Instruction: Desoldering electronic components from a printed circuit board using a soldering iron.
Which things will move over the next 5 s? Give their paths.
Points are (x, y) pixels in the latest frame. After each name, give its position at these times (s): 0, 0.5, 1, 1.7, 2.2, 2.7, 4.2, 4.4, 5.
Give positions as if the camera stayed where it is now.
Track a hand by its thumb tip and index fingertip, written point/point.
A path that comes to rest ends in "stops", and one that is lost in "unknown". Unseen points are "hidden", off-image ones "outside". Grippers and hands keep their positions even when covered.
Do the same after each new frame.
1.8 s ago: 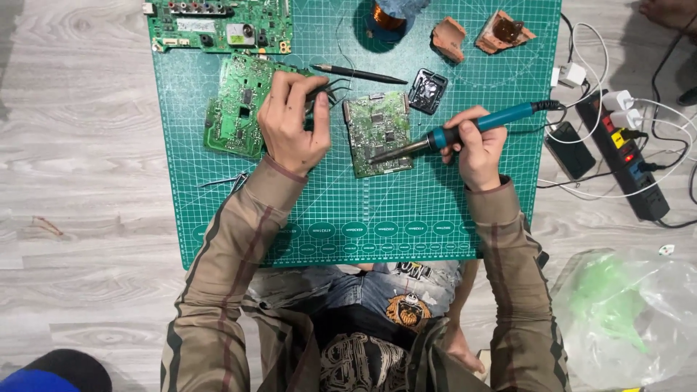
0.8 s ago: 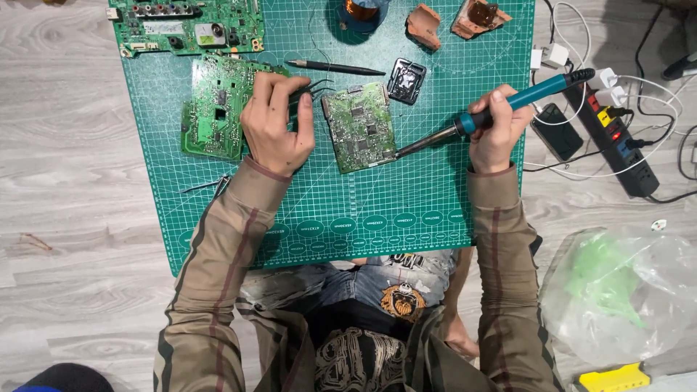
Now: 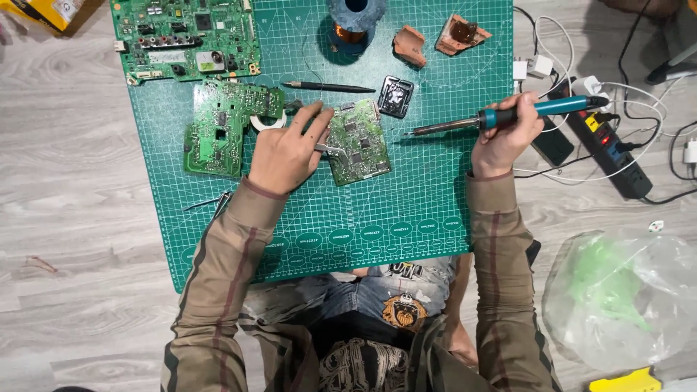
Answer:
teal-handled soldering iron: (501, 118) (503, 118) (502, 118) (516, 112) (513, 109) (505, 111) stops
curved metal tweezers: (323, 148) (324, 144) (322, 145) (319, 166) (317, 183) (338, 193) (328, 182) stops
small rectangular green circuit board: (356, 143) (356, 143) (358, 145) (371, 168) (378, 167) (377, 170) (355, 153) (355, 153) (356, 161)
left hand: (321, 126)/(330, 110) (322, 129)/(324, 106) (327, 134)/(332, 104) (348, 180)/(338, 181) (344, 192)/(342, 191) (365, 189)/(364, 181) (347, 170)/(327, 161) (343, 169)/(329, 163) (341, 157)/(340, 153)
right hand: (535, 95)/(510, 109) (542, 97)/(515, 110) (541, 96)/(514, 109) (555, 94)/(530, 102) (547, 90)/(525, 100) (540, 91)/(518, 101) (543, 89)/(520, 101) (542, 88)/(520, 101) (538, 93)/(515, 104)

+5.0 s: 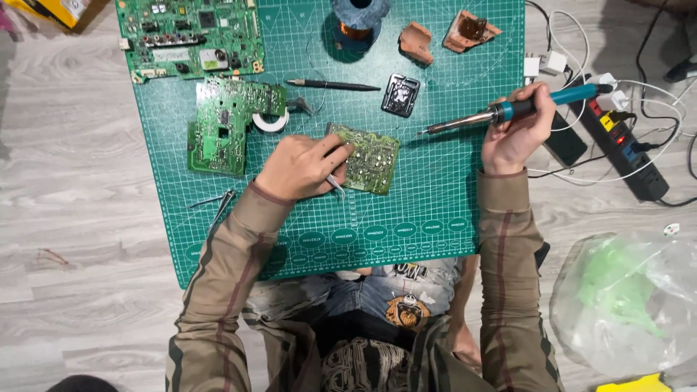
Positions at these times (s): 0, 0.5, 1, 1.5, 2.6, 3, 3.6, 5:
teal-handled soldering iron: (515, 109) (506, 112) (487, 121) (485, 125) (503, 114) (511, 111) (524, 110) (515, 109)
curved metal tweezers: (332, 181) (329, 177) (324, 173) (321, 172) (303, 134) (295, 127) (288, 141) (297, 130)
small rectangular green circuit board: (363, 159) (362, 161) (342, 165) (345, 165) (342, 169) (349, 160) (340, 188) (353, 167)
left hand: (347, 155)/(346, 151) (340, 159)/(359, 129) (336, 159)/(350, 130) (319, 138)/(344, 124) (323, 137)/(326, 119) (324, 133)/(334, 117) (325, 139)/(337, 144) (326, 141)/(336, 119)
right hand: (553, 88)/(529, 100) (541, 88)/(519, 102) (519, 95)/(498, 111) (516, 102)/(496, 115) (535, 98)/(517, 106) (546, 94)/(525, 101) (564, 94)/(541, 101) (552, 90)/(530, 100)

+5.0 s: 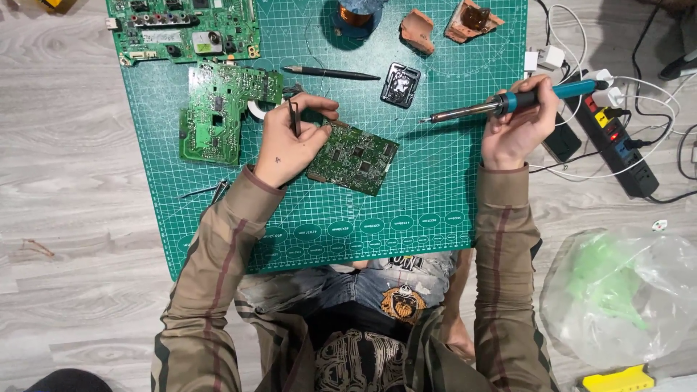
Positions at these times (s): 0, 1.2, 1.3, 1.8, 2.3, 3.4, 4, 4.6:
curved metal tweezers: (295, 119) (299, 119) (301, 119) (301, 119) (299, 120) (315, 135) (322, 123) (330, 127)
small rectangular green circuit board: (353, 157) (351, 158) (352, 158) (350, 161) (352, 149) (353, 140) (348, 149) (349, 157)
left hand: (325, 130)/(336, 107) (321, 129)/(334, 113) (319, 131)/(336, 114) (330, 136)/(337, 114) (334, 124)/(335, 98) (330, 126)/(313, 114) (325, 128)/(329, 111) (339, 129)/(338, 116)
right hand: (556, 80)/(532, 91) (552, 87)/(530, 97) (557, 86)/(537, 95) (556, 90)/(537, 98) (556, 88)/(534, 96) (553, 86)/(533, 95) (562, 89)/(540, 93) (566, 92)/(545, 92)

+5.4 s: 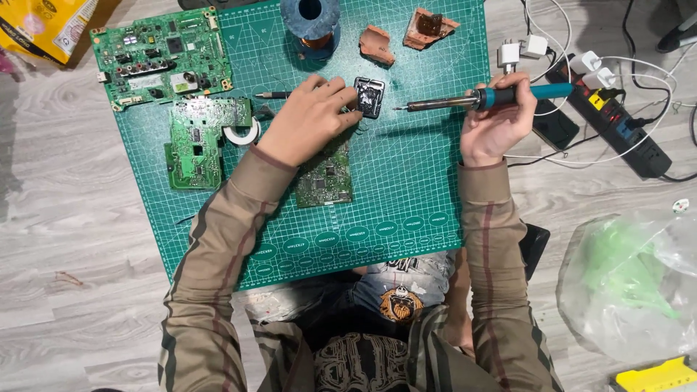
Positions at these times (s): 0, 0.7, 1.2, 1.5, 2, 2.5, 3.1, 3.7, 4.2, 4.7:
teal-handled soldering iron: (493, 98) (492, 102) (491, 103) (497, 101) (497, 92) (489, 93) (482, 94) (447, 110) (437, 134) (424, 139)
curved metal tweezers: hidden hidden hidden hidden (333, 177) (265, 188) (286, 188) (275, 160) (283, 159) (280, 157)
left hand: (348, 118)/(355, 112) (349, 119)/(354, 116) (350, 118)/(354, 116) (337, 125)/(345, 132) (331, 184)/(340, 172) (282, 190)/(280, 178) (303, 186)/(297, 173) (285, 153)/(292, 153) (284, 160)/(296, 158) (279, 156)/(294, 157)
right hand: (527, 83)/(509, 89) (524, 88)/(506, 91) (523, 90)/(505, 94) (534, 86)/(511, 92) (540, 76)/(515, 82) (532, 76)/(507, 81) (522, 75)/(498, 82) (470, 90)/(448, 100) (460, 119)/(442, 127) (445, 123)/(427, 134)

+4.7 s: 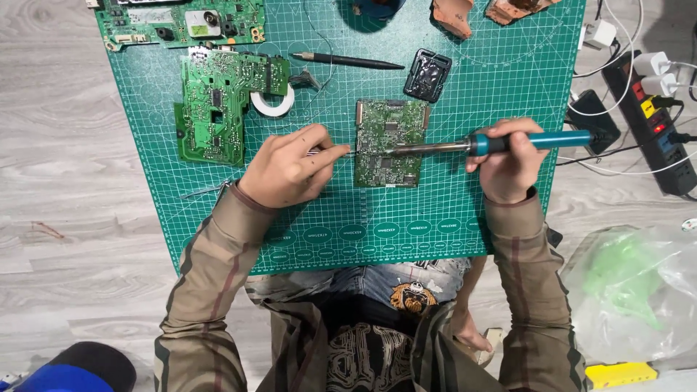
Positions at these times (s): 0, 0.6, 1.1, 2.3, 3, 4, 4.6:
teal-handled soldering iron: (490, 144) (470, 151) (469, 150) (470, 149) stops
right hand: (521, 131)/(493, 138) (483, 143)/(460, 146) (483, 140)/(462, 145) (485, 142)/(463, 146) (487, 144)/(466, 148) (486, 143)/(466, 147) (493, 140)/(470, 145)

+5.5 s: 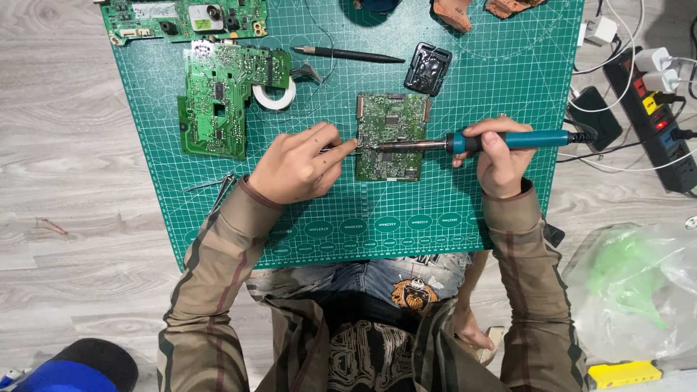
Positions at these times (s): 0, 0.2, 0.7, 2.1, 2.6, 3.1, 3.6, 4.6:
right hand: (486, 135)/(466, 140) (486, 135)/(465, 140) (503, 129)/(480, 134) (489, 134)/(466, 137) stops

